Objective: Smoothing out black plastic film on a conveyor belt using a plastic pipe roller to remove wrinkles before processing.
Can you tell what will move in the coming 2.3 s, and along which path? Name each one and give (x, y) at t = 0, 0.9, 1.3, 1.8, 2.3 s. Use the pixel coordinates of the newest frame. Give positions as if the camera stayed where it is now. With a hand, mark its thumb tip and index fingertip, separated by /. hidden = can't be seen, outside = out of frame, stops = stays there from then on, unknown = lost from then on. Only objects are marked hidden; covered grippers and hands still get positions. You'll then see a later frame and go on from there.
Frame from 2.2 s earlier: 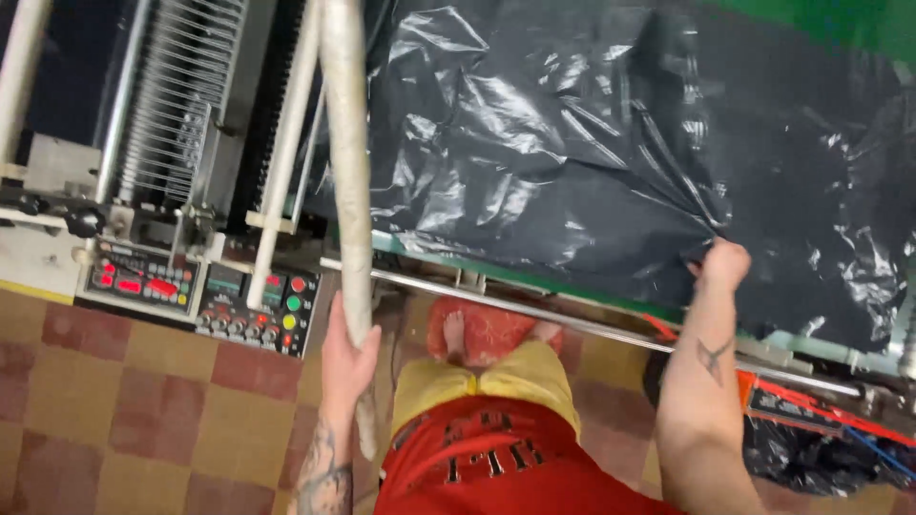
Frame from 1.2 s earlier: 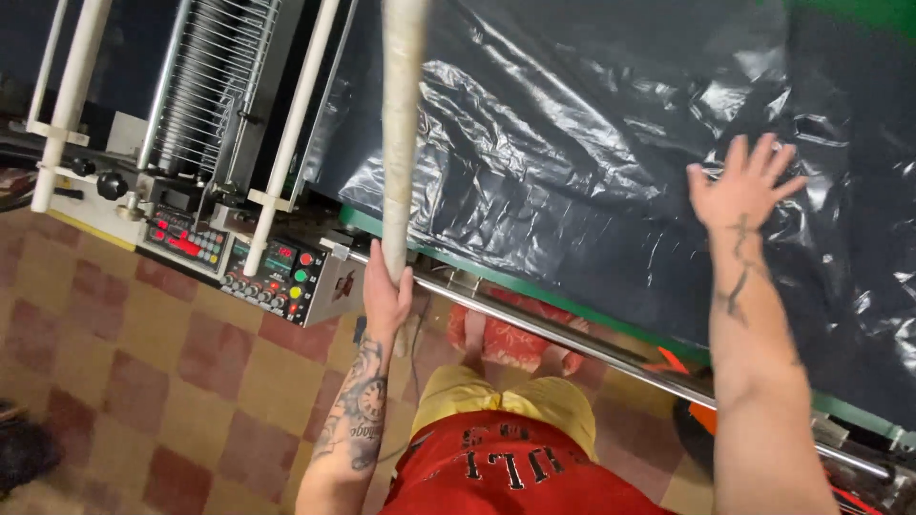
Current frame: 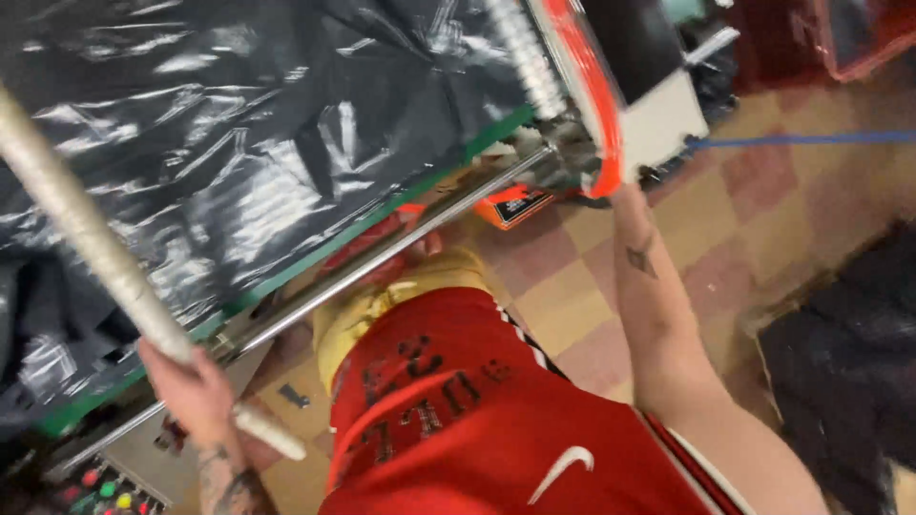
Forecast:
long white plastic pipe: (107, 265) outside outside outside outside
black plastic film sheet: (229, 157) (229, 157) (133, 155) (138, 134) (193, 134)
left hand: (209, 345)/(158, 329) (75, 392)/(5, 412) (100, 397)/(45, 415) (79, 410)/(46, 417) (49, 403)/outside
right hand: (605, 175)/(614, 172) (187, 222)/(185, 201) (220, 275)/(240, 246) (15, 6)/(22, 0) outside

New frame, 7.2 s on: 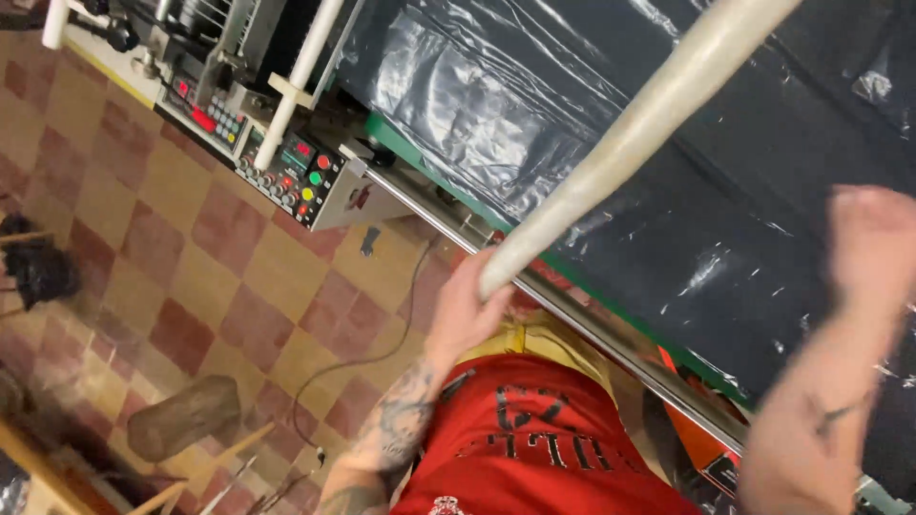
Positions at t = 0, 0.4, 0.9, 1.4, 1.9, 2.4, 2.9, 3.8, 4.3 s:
long white plastic pipe: (623, 150) (743, 173) (560, 130) (427, 87) (713, 364) (822, 343) (484, 83) (401, 102) (607, 175)
black plastic film sheet: (644, 157) (644, 157) (644, 157) (644, 157) (621, 131) (601, 163) (601, 163) (728, 228) (778, 199)
left hand: (510, 289)/(505, 251) (434, 199)/(448, 200) (327, 194)/(315, 171) (330, 206)/(323, 192) (348, 250)/(359, 239) (483, 293)/(502, 268) (451, 182)/(444, 151) (421, 178)/(389, 149) (536, 267)/(535, 230)

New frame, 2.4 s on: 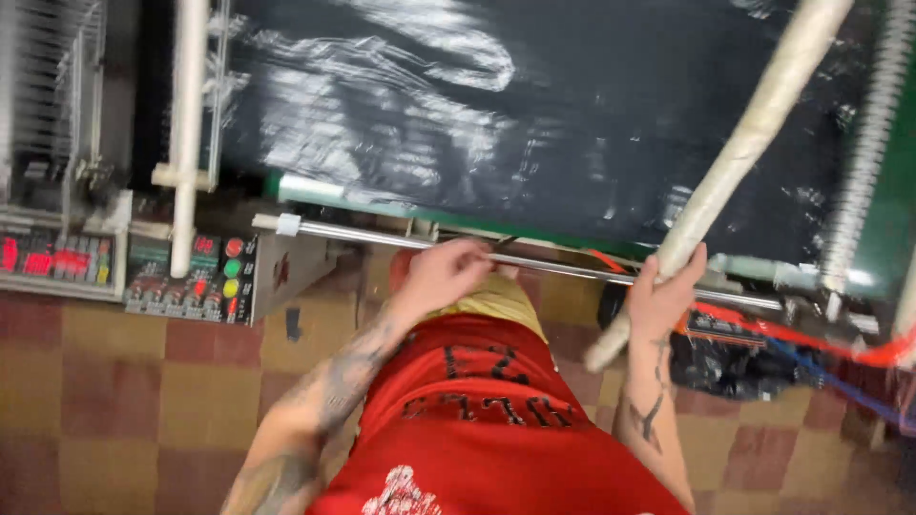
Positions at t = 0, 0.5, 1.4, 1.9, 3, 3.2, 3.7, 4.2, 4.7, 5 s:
long white plastic pipe: (730, 169) (404, 90) (325, 142) (527, 129) (387, 142) (349, 143) (596, 185) (707, 197) (418, 131) (357, 166)
black plastic film sheet: (530, 114) (530, 114) (645, 135) (683, 100) (689, 143) (704, 134) (758, 128) (824, 133) (748, 188) (748, 188)
left hand: (488, 268)/(489, 241) (410, 190)/(390, 167) (370, 206)/(330, 192) (508, 231)/(493, 201) (413, 213)/(384, 195) (388, 203)/(353, 192) (577, 244)/(570, 213) (628, 265)/(638, 233) (438, 206)/(410, 185) (403, 210)/(363, 203)
right hand: (648, 259)/(701, 242) (681, 199)/(703, 175) (666, 230)/(693, 200) (671, 230)/(696, 200) (678, 232)/(700, 210) (677, 231)/(700, 209) (685, 236)/(707, 213) (710, 218)/(712, 223) (717, 224)/(721, 232) (676, 236)/(691, 221)

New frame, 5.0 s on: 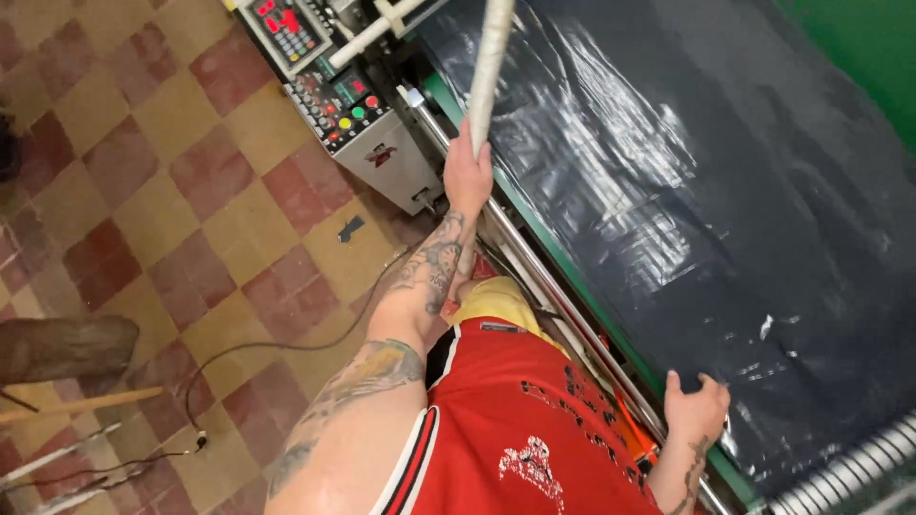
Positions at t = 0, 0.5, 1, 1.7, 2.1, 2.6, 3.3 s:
long white plastic pipe: (485, 86) (508, 90) (501, 97) (492, 86) (489, 65) (608, 184) (731, 337)
black plastic film sheet: hidden hidden hidden hidden hidden (617, 93) (667, 178)
left hand: (487, 142)/(467, 116) (495, 151)/(478, 127) (490, 146)/(476, 120) (482, 132)/(468, 108) (477, 125)/(463, 96) (554, 229)/(558, 199) (613, 335)/(642, 313)
right hand: (675, 372)/(700, 379) (718, 408)/(722, 395) (705, 403)/(692, 391) (698, 379)/(694, 370) (691, 372)/(697, 371) (676, 368)/(676, 368) (676, 366)/(694, 367)

